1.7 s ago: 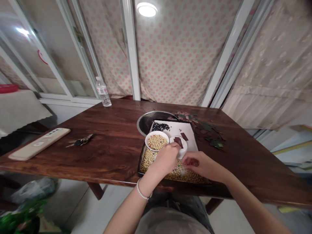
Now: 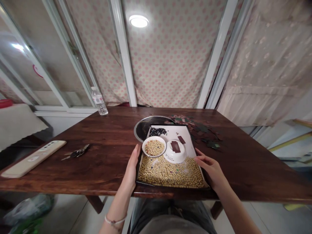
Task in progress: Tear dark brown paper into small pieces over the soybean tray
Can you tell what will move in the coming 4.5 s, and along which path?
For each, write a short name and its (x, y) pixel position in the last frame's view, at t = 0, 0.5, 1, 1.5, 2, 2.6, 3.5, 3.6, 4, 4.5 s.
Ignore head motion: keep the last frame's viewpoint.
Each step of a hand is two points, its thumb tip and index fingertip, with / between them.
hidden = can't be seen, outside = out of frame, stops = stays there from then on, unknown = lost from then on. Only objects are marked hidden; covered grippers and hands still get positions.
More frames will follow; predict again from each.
black-rimmed tray of soybeans: (171, 157) (172, 159) (174, 162) stops
left hand: (135, 149)/(138, 144) (138, 153)/(141, 147) (141, 158)/(143, 151) (180, 175)/(183, 167) (188, 173)/(184, 154) (189, 176)/(184, 155) (189, 176)/(184, 158) (190, 176)/(185, 161) (192, 176)/(184, 156) (174, 134)/(177, 135)
right hand: (195, 160)/(195, 161) (195, 161)/(195, 164) (198, 166)/(197, 169) (181, 147)/(179, 146) (179, 147)/(178, 149) (180, 147)/(180, 151) (165, 144)/(161, 142) (160, 149)/(154, 148) (169, 145)/(163, 138) (168, 186)/(164, 190)

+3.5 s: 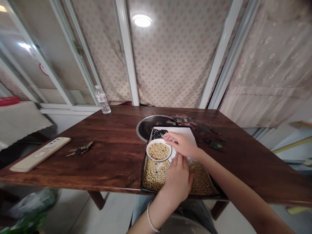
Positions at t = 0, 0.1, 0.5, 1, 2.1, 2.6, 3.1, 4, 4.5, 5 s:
left hand: (191, 174)/(187, 157) (192, 175)/(187, 161) (194, 174)/(187, 155) (177, 133)/(180, 135) (177, 141)/(181, 144) (178, 145)/(179, 149) (178, 144)/(177, 149) (177, 143)/(176, 149) (178, 143)/(175, 150) (177, 142)/(171, 151)
right hand: (168, 143)/(163, 141) (162, 148)/(156, 146) (172, 144)/(166, 137) (170, 184)/(166, 187) (177, 164)/(175, 165) (180, 148)/(180, 148) (181, 150)/(181, 151) stops

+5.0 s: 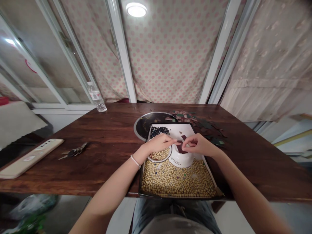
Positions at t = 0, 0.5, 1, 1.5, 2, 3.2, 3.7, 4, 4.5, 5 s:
left hand: (177, 141)/(171, 150) (177, 141)/(169, 151) (177, 141)/(180, 145) (178, 141)/(181, 145) (178, 142)/(180, 147) (179, 147)/(178, 150) (179, 146)/(180, 149) (178, 146)/(178, 149) (179, 146)/(179, 148) (179, 145)/(176, 149)
right hand: (183, 150)/(182, 150) (172, 154)/(170, 154) (178, 179)/(175, 180) (180, 171)/(176, 174) (180, 174)/(178, 174) (185, 146)/(183, 145) (189, 151)/(188, 151) (185, 146)/(186, 147) (189, 152)/(190, 154) (189, 149)/(188, 151)

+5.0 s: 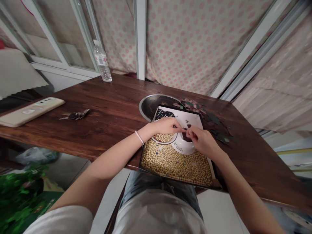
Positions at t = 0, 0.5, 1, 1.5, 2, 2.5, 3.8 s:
right hand: (193, 137)/(192, 139) (190, 136)/(193, 137) (194, 141)/(197, 141) (191, 135)/(195, 137) (186, 133)/(191, 135) (177, 156)/(175, 156) (194, 130)/(195, 127)

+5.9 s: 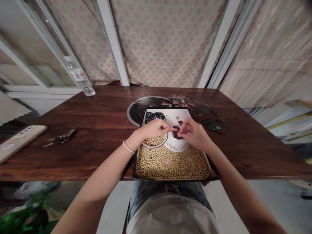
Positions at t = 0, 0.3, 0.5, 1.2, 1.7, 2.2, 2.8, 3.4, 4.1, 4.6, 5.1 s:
dark brown paper piece: (177, 133) (176, 133) (176, 133) (176, 134) (175, 137) (173, 137) (170, 138) stops
right hand: (180, 134)/(184, 130) (180, 135)/(186, 134) (180, 134)/(188, 135) (180, 132)/(187, 135) (168, 141)/(171, 144) (170, 143)/(164, 139) (164, 146)/(157, 128) (148, 164)/(145, 135) (150, 166)/(143, 135) (139, 131)/(156, 144) (137, 139)/(152, 149)

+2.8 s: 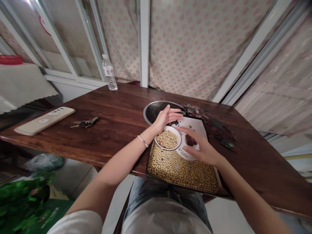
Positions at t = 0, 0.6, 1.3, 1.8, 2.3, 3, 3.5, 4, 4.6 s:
left hand: (169, 105)/(180, 111) (159, 104)/(171, 108) (165, 106)/(172, 109) (165, 107)/(172, 109) (165, 107)/(172, 109) (167, 107)/(173, 110) (168, 108)/(174, 111) (170, 110)/(175, 112) (174, 111)/(178, 114)
right hand: (180, 148)/(176, 130) (160, 162)/(160, 134) (161, 164)/(159, 134) (159, 129)/(172, 145) (154, 136)/(166, 149) (160, 136)/(167, 136) (162, 143)/(167, 140) stops

